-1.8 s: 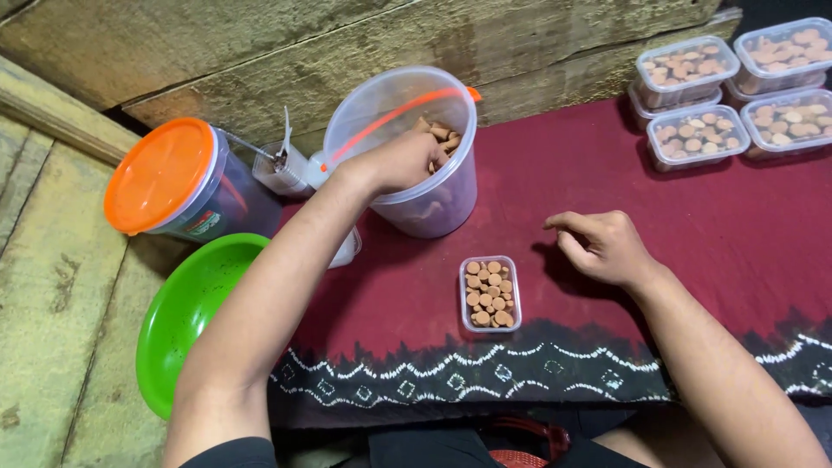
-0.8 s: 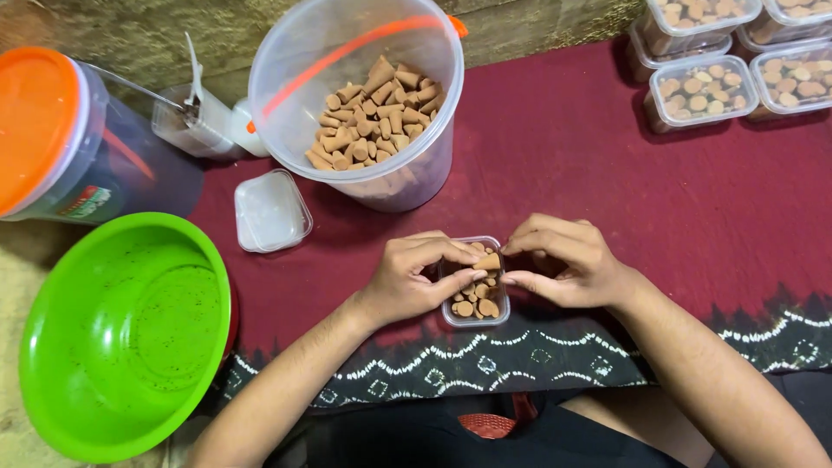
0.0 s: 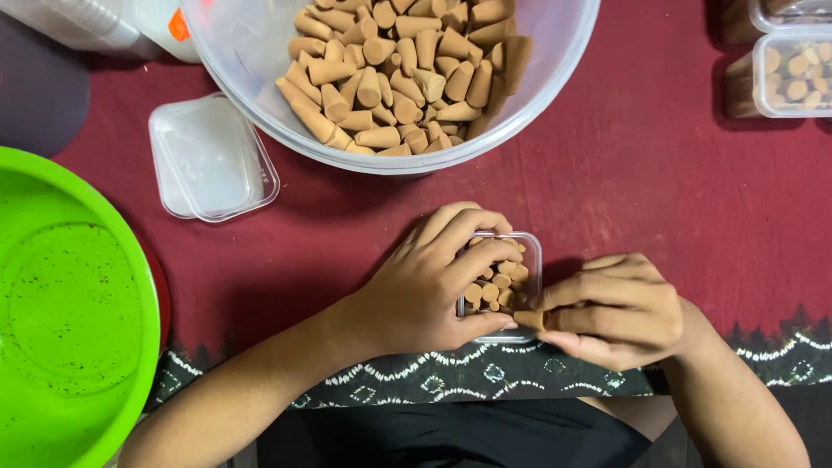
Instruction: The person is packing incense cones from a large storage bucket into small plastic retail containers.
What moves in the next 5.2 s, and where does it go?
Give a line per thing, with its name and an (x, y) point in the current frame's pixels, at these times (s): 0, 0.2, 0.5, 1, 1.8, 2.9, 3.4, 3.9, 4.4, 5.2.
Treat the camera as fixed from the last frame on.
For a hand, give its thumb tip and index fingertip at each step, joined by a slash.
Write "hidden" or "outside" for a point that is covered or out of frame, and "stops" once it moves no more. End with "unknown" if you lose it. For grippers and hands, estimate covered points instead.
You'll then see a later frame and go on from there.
left hand: (514, 319)/(516, 261) (510, 316)/(518, 256) (505, 313)/(516, 252) (506, 313)/(516, 253) (502, 310)/(511, 250) (477, 218)/(475, 211) (459, 204)/(467, 208) (462, 214)/(470, 214) (459, 221)/(463, 222) (464, 222)/(466, 221)
right hand: (540, 335)/(549, 326) (541, 338)/(546, 328) (532, 330)/(541, 324) (529, 326)/(528, 321) (544, 330)/(528, 314) (572, 235)/(560, 231) (587, 217)/(576, 211) (483, 31)/(451, 35) (455, 78)/(480, 54) outside

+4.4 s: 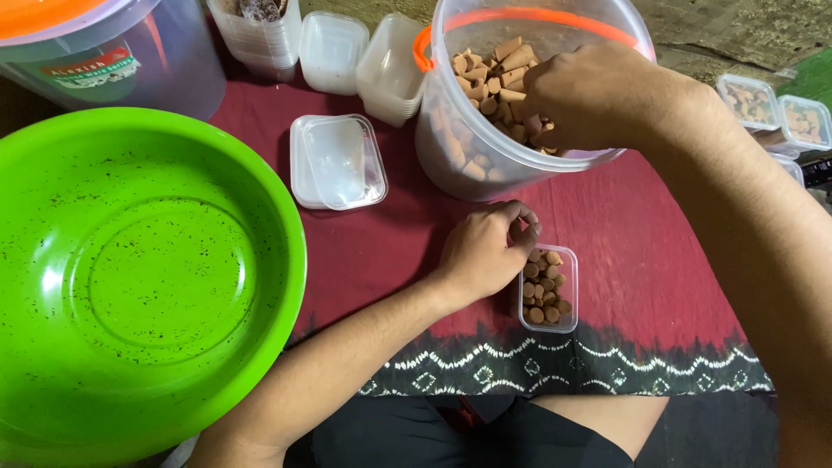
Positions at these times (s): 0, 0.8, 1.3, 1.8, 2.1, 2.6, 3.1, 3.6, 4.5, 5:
brown incense cone: hidden hidden hidden hidden (635, 261) (586, 254) (578, 278) (544, 291) hidden hidden
left hand: (532, 231)/(533, 232) (535, 232)/(534, 233) (537, 235)/(534, 233) (539, 233)/(536, 231) (551, 235)/(539, 227) (561, 252)/(559, 244) (573, 236)/(562, 241) (569, 234)/(557, 238) (557, 223)/(553, 237) (543, 218)/(544, 223)
right hand: (547, 131)/(561, 120) (585, 87)/(569, 75) (567, 140)/(537, 152) (561, 134)/(550, 126) (656, 283)/(651, 262) (595, 267)/(592, 254) (597, 292)/(597, 286) (558, 303)/(546, 294) (594, 223)/(588, 205) (573, 227)/(575, 190)

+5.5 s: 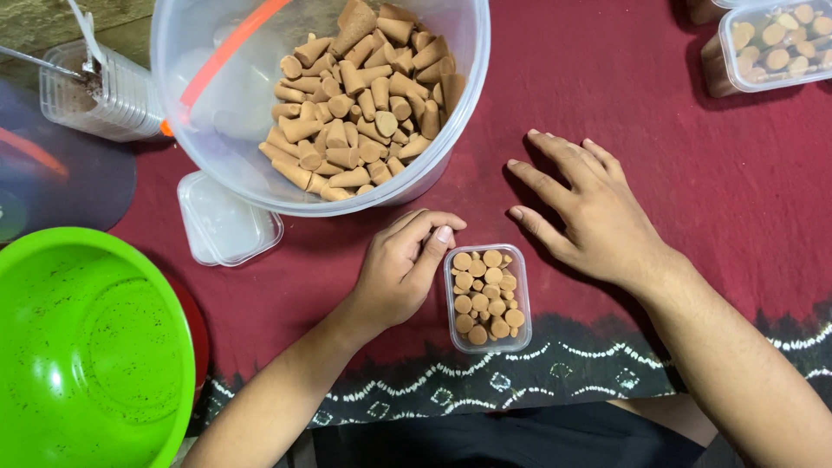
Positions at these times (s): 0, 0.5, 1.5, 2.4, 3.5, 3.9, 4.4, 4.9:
brown incense cone: hidden hidden hidden hidden hidden hidden (505, 228) (492, 254)
left hand: (444, 230)/(460, 228) (438, 234)/(448, 232) (392, 233)/(397, 201) (383, 240)/(391, 245) (393, 251)/(390, 263) (417, 250)/(416, 245) (436, 243)/(442, 241) (479, 263)/(462, 255)
right hand: (515, 215)/(510, 165) (521, 211)/(513, 162) (551, 196)/(548, 166) (381, 59)/(404, 69) (384, 70)/(386, 80) (306, 62)/(299, 45) (511, 227)/(518, 205) (498, 266)/(512, 249)

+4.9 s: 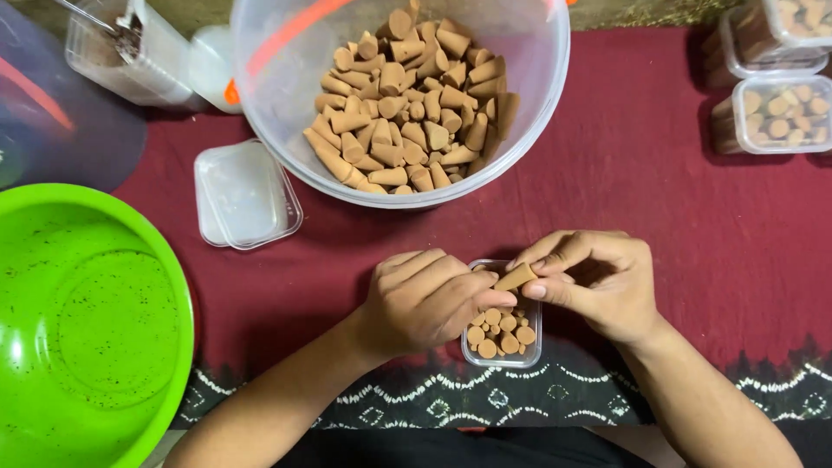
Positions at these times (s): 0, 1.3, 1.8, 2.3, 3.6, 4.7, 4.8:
brown incense cone: (515, 278) (480, 317) (487, 314) (516, 292) (514, 288) (480, 335) (480, 336)
left hand: (511, 287)/(495, 276) (467, 267)/(453, 283) (473, 271)/(459, 279) (466, 265)/(451, 279) (475, 274)/(464, 282) stops
right hand: (520, 291)/(535, 276) (493, 327)/(483, 318) (498, 320)/(495, 320) (521, 302)/(526, 297) (518, 301)/(528, 291) (500, 346)/(498, 346) (501, 346)/(501, 346)

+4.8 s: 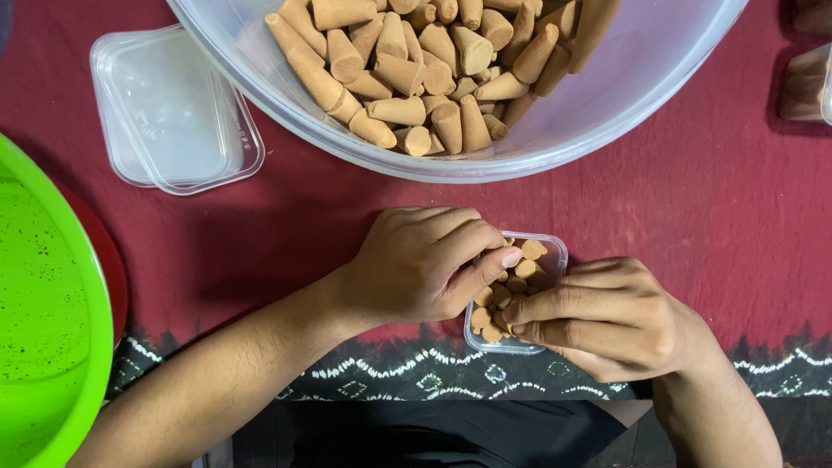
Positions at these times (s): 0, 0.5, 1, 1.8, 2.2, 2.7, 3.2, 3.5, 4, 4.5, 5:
left hand: (513, 248)/(491, 254) (513, 247)/(492, 254) (514, 248)/(493, 253) (515, 250)/(496, 254) (517, 247)/(499, 252) (515, 248)/(497, 249) (517, 249)/(496, 251) (516, 248)/(498, 250) (518, 248)/(499, 250) (507, 238)/(493, 239) (510, 233)/(486, 236)
right hand: (533, 337)/(528, 332) (518, 334)/(521, 326) (511, 339)/(526, 325) (531, 307)/(510, 288) (518, 318)/(533, 300) (501, 330)/(501, 302) (505, 327)/(509, 297) (508, 338)/(504, 296) (510, 325)/(501, 300) (508, 350)/(498, 315) (573, 234)/(583, 217)

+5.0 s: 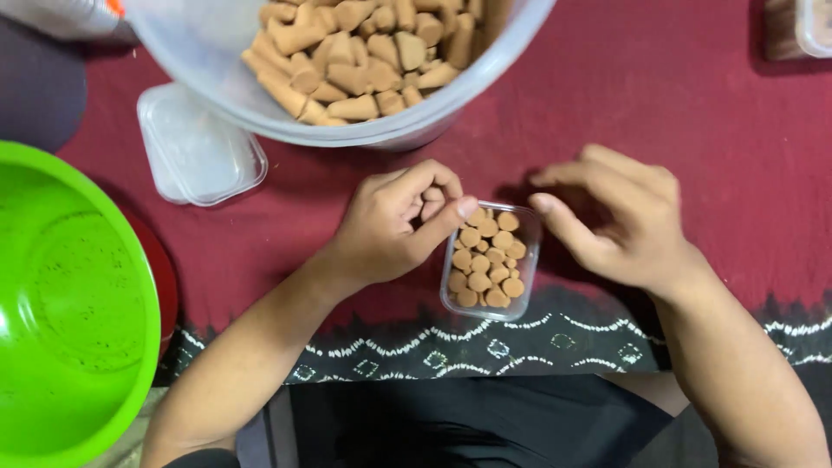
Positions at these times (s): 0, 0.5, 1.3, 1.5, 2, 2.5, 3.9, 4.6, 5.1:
small clear plastic container of incense cones: (490, 260) (510, 197) (519, 219) (516, 221) (492, 196) (484, 213) (489, 211) (491, 204) (493, 203)
brown incense cone: hidden hidden hidden hidden hidden hidden (580, 201) (527, 218) (526, 217)
left hand: (469, 202)/(451, 208) (470, 283)/(476, 157) (486, 302)/(458, 203) (485, 302)/(460, 202) (478, 243)/(466, 144) (482, 269)/(477, 160) (490, 271)/(484, 155) (499, 254)/(489, 143) (508, 247)/(491, 141)
right hand: (532, 197)/(540, 180) (574, 174)/(565, 185) (563, 285)/(632, 182) (559, 285)/(624, 192) (526, 249)/(532, 146) (609, 128)/(638, 62) (567, 227)/(602, 219) (539, 234)/(535, 221) (532, 242)/(523, 217)

